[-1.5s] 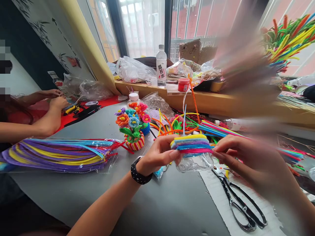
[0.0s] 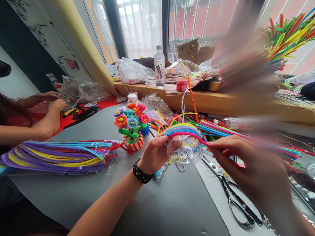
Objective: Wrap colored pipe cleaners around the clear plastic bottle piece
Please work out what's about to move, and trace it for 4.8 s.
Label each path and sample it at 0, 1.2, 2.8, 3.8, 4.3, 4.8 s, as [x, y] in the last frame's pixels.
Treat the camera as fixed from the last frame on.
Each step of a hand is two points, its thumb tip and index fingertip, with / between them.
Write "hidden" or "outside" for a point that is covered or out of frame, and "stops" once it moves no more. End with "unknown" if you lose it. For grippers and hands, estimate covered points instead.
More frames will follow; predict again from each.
clear plastic bottle piece wrapped in pipe cleaners: [184, 142] [185, 141] [195, 159] [193, 155] [194, 153] [189, 143]
pink pipe cleaner: [203, 142] [203, 143] [228, 155] [262, 160] [277, 161] [225, 127]
left hand: [169, 137]/[166, 147] [169, 137]/[167, 147] [185, 165]/[182, 168] [200, 172]/[196, 163] [198, 168]/[193, 162] [194, 151]/[193, 151]
right hand: [213, 151]/[210, 149] [213, 151]/[210, 147] [231, 154]/[225, 147] [209, 160]/[190, 138] [212, 159]/[201, 136] [234, 149]/[233, 125]

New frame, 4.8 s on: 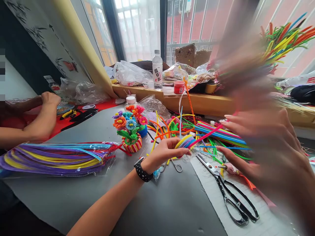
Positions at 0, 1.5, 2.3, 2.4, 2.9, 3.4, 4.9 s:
clear plastic bottle piece wrapped in pipe cleaners: [186, 144] [198, 152] [200, 153] [199, 154] [196, 155] [195, 157] [191, 142]
pink pipe cleaner: [219, 128] [245, 124] [246, 123] [245, 123] [240, 123] [240, 122] [212, 88]
left hand: [190, 151]/[190, 151] [173, 129]/[172, 141] [175, 133]/[170, 123] [173, 130]/[173, 134] [193, 155]/[193, 159] [191, 158]/[187, 160] [182, 144]/[180, 147]
right hand: [226, 149]/[225, 126] [204, 163]/[200, 138] [208, 165]/[202, 140] [207, 165]/[201, 140] [203, 167]/[197, 142] [203, 166]/[197, 143] [245, 162]/[251, 165]

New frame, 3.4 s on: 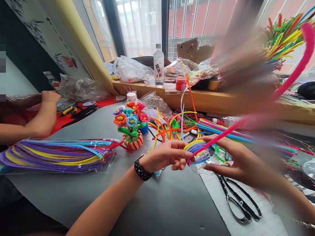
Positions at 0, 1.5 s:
clear plastic bottle piece wrapped in pipe cleaners: [198, 155] [194, 139]
pink pipe cleaner: [247, 119] [217, 83]
left hand: [194, 156]/[190, 158] [184, 141]/[182, 145]
right hand: [206, 164]/[200, 141] [249, 160]/[254, 163]

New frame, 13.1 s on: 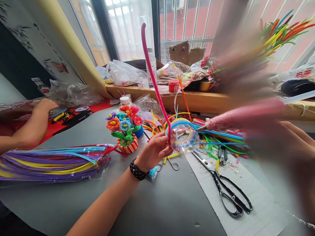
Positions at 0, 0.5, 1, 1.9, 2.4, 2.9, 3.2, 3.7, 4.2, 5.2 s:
clear plastic bottle piece wrapped in pipe cleaners: [183, 136] [173, 127] [166, 121] [183, 138] [188, 143] [191, 144] [193, 146] [195, 150] stops
pink pipe cleaner: [155, 84] [145, 99] [141, 99] [229, 117] [243, 139] [246, 136] [247, 135] [235, 139] [230, 138] [209, 137]
pink hot glue gun: hidden hidden [213, 137] [201, 157] stops
left hand: [171, 139]/[171, 143] [160, 130]/[161, 131] [154, 125]/[155, 126] [184, 147]/[183, 145] [187, 154]/[185, 151] [190, 156]/[184, 152] [189, 158]/[186, 155] [186, 161]/[183, 158] [185, 157]/[182, 156] [182, 157]/[180, 155]

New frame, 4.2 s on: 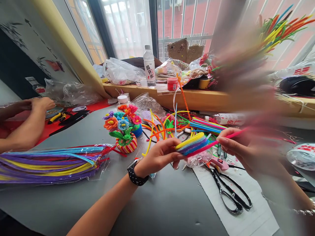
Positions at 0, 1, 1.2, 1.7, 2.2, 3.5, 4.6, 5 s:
clear plastic bottle piece wrapped in pipe cleaners: [194, 147] [195, 150] [194, 148] [193, 147] [193, 140] [185, 144] [193, 163] [193, 166]
pink pipe cleaner: [230, 136] [209, 136] [209, 133] [213, 131] [221, 132] [212, 140] [214, 137] [211, 136]
left hand: [184, 156]/[182, 155] [181, 156]/[179, 154] [182, 155]/[179, 154] [180, 151]/[183, 148] [180, 143]/[181, 131] [176, 136]/[188, 134] [191, 155]/[192, 155] [193, 166]/[190, 168]
right hand: [219, 141]/[221, 146] [209, 139]/[194, 139] [208, 139]/[195, 137] [209, 138]/[195, 131] [210, 136]/[202, 129] [193, 147]/[195, 139] [200, 162]/[197, 156] [200, 157]/[195, 151]

